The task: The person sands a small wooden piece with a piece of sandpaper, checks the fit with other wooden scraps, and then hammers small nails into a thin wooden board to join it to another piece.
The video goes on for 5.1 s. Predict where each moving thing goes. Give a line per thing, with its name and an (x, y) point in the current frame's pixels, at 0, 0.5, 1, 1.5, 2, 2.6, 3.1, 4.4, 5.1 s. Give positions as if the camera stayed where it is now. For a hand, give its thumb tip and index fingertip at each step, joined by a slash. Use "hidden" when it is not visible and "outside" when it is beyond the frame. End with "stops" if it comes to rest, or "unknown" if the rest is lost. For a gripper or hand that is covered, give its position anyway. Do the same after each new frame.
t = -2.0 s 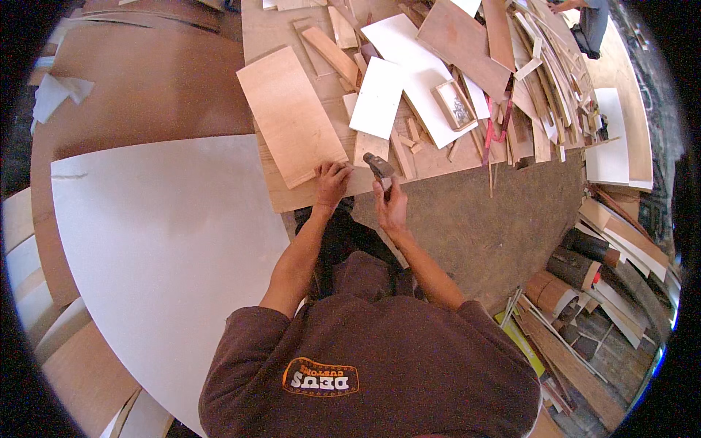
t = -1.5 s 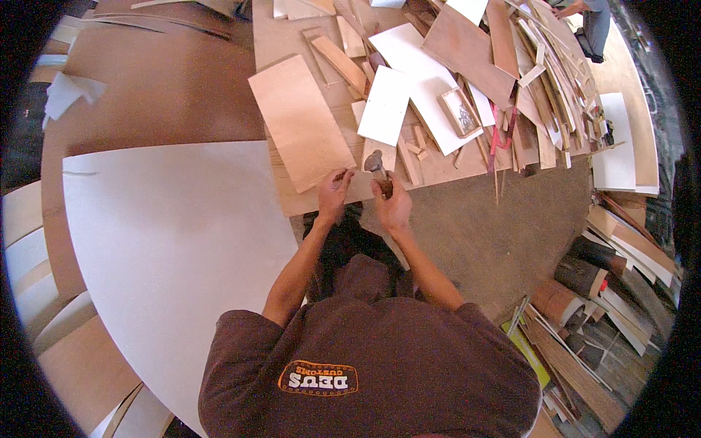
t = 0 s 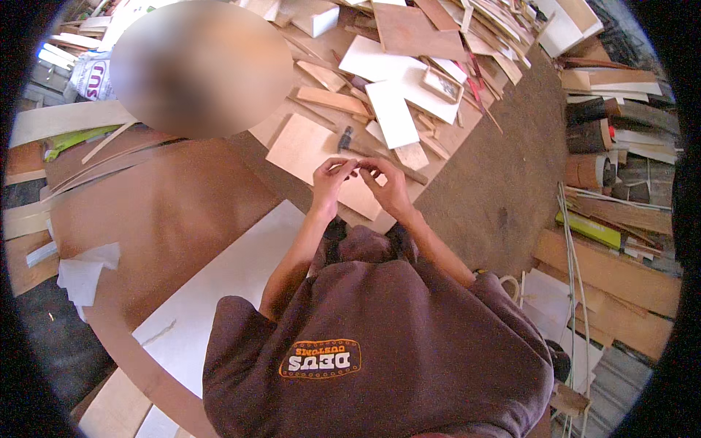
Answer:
small nail: (357, 165) (371, 195) hidden hidden hidden hidden hidden hidden hidden
left hand: (351, 162)/(350, 161) (367, 197)/(367, 196) (365, 222)/(357, 208) (369, 222)/(364, 210) (368, 220)/(362, 211) (367, 219)/(363, 210) (368, 219)/(364, 210) (370, 219)/(367, 215) (367, 221)/(362, 218)
right hand: (363, 172)/(364, 157) (376, 192)/(373, 189) (373, 210)/(372, 207) (374, 214)/(371, 209) (374, 212)/(372, 208) (375, 211)/(372, 206) (374, 214)/(372, 209) (390, 197)/(388, 182) (380, 171)/(368, 152)

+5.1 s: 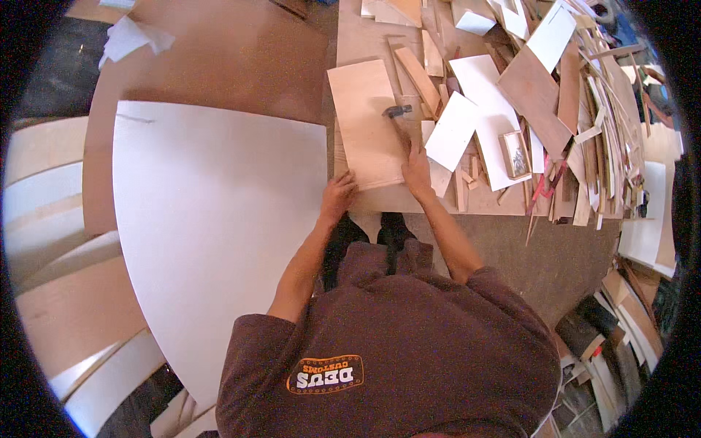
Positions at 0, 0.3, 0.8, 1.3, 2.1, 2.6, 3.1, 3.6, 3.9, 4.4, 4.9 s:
wooden-handled hammer: (407, 142) (417, 151) (380, 179) (373, 198) stops
right hand: (404, 167)/(410, 144) (408, 157)/(421, 134) (380, 186)/(392, 186) (369, 204)/(383, 203) stops

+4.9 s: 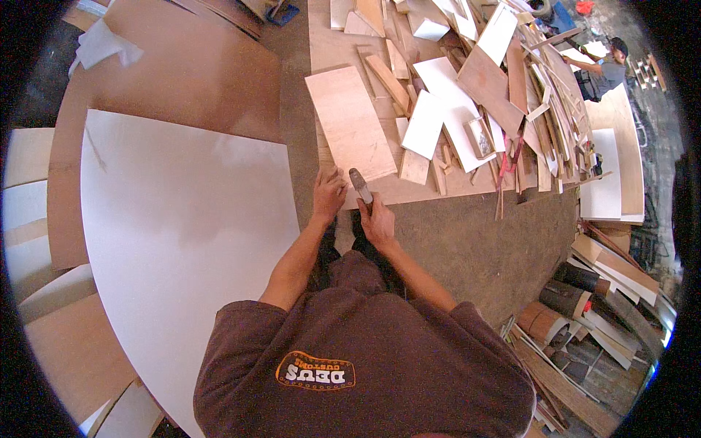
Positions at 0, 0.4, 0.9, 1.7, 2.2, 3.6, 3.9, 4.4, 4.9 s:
wooden-handled hammer: (361, 189) (361, 193) (367, 196) (368, 160) (373, 155) (401, 128) (360, 116) (299, 123) (300, 135)
light rectangular plywood board: (350, 125) (350, 125) (350, 125) (349, 124) (348, 121) (430, 77) (421, 94) (358, 140) (351, 160)
left hand: (346, 185)/(345, 182) (346, 184)/(345, 182) (348, 185)/(346, 180) (329, 166)/(322, 164) (330, 150)/(331, 152) (397, 73)/(399, 70) (400, 81)/(405, 82) (365, 121)/(370, 127) (371, 113)/(375, 122)
right hand: (360, 201)/(369, 201) (360, 205)/(371, 203) (364, 204)/(374, 204) (366, 167)/(375, 161) (369, 161)/(380, 156) (401, 121)/(410, 127) (367, 109)/(375, 125) (312, 123)/(305, 133) (311, 146)/(304, 152)

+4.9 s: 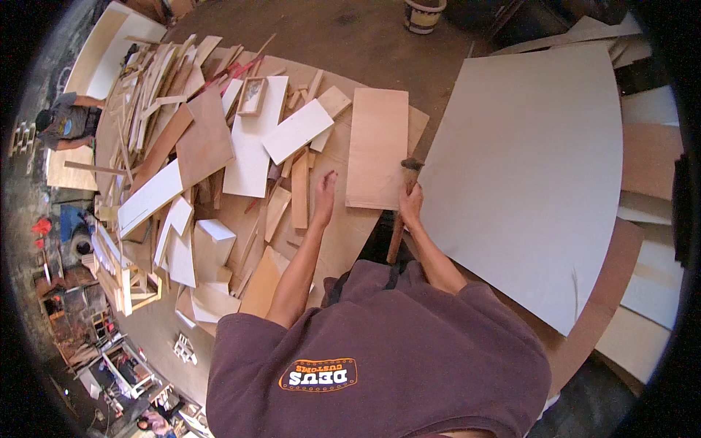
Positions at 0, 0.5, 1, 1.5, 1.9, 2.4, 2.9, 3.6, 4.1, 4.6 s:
wooden-handled hammer: (404, 199) (406, 202) (367, 207) (362, 208) (360, 210) (361, 208) (360, 210) (363, 205) (368, 209) (360, 211)
left hand: (335, 176)/(334, 169) (348, 204)/(348, 197) stops
right hand: (402, 182)/(409, 184) (398, 191)/(410, 182) (364, 216)/(374, 213) (358, 216)/(369, 215) (357, 219)/(368, 215) (359, 218)/(369, 212) (357, 219)/(368, 213) (360, 214)/(370, 211) (360, 217)/(371, 211) (355, 220)/(366, 216)

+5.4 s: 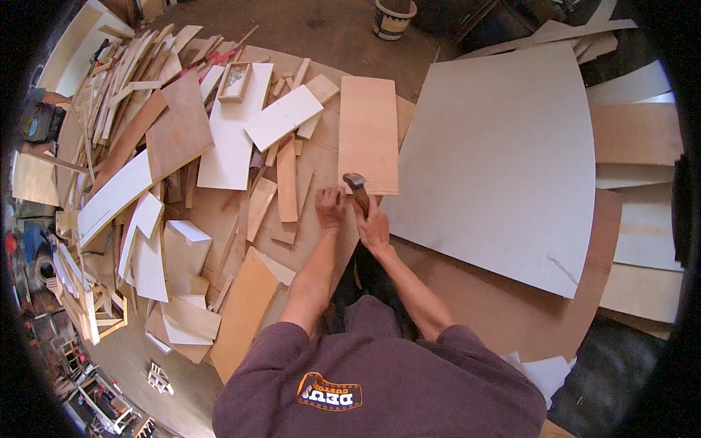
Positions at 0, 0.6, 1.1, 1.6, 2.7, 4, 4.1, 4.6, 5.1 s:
wooden-handled hammer: (359, 194) (363, 194) (358, 195) (359, 197) (366, 218) (360, 220) (356, 220) (362, 221) (363, 220)
left hand: (343, 188)/(340, 187) (342, 188)/(339, 186) (342, 189)/(339, 189) (347, 192)/(336, 180) (348, 190)/(334, 186) (350, 187)/(333, 184) (346, 188)/(329, 185) (353, 188)/(335, 165) (341, 191)/(342, 158)
right hand: (354, 202)/(364, 197) (357, 202)/(366, 198) (354, 203)/(363, 197) (353, 203)/(361, 203) (364, 191)/(357, 205) stops

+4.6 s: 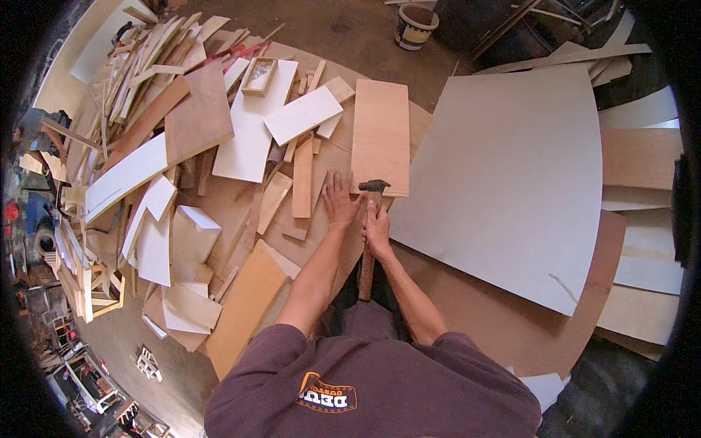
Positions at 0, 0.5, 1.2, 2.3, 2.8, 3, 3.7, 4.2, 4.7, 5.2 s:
wooden-handled hammer: (371, 227) (373, 226) (372, 223) (370, 219) (371, 199) (372, 200) (360, 233) (365, 228) (373, 221) (379, 194)
left hand: (364, 193)/(348, 170) (352, 196)/(356, 163) (359, 197)/(356, 168) (356, 203)/(352, 168) (358, 201)/(362, 161) stops
right hand: (372, 200)/(370, 211) (372, 199)/(368, 211) (383, 200)/(372, 209) (364, 203)/(369, 206) (366, 206)/(375, 196) (362, 207)/(371, 205) (366, 208)/(358, 218) (386, 207)/(373, 212) (369, 201)/(372, 210) (370, 202)/(378, 191)

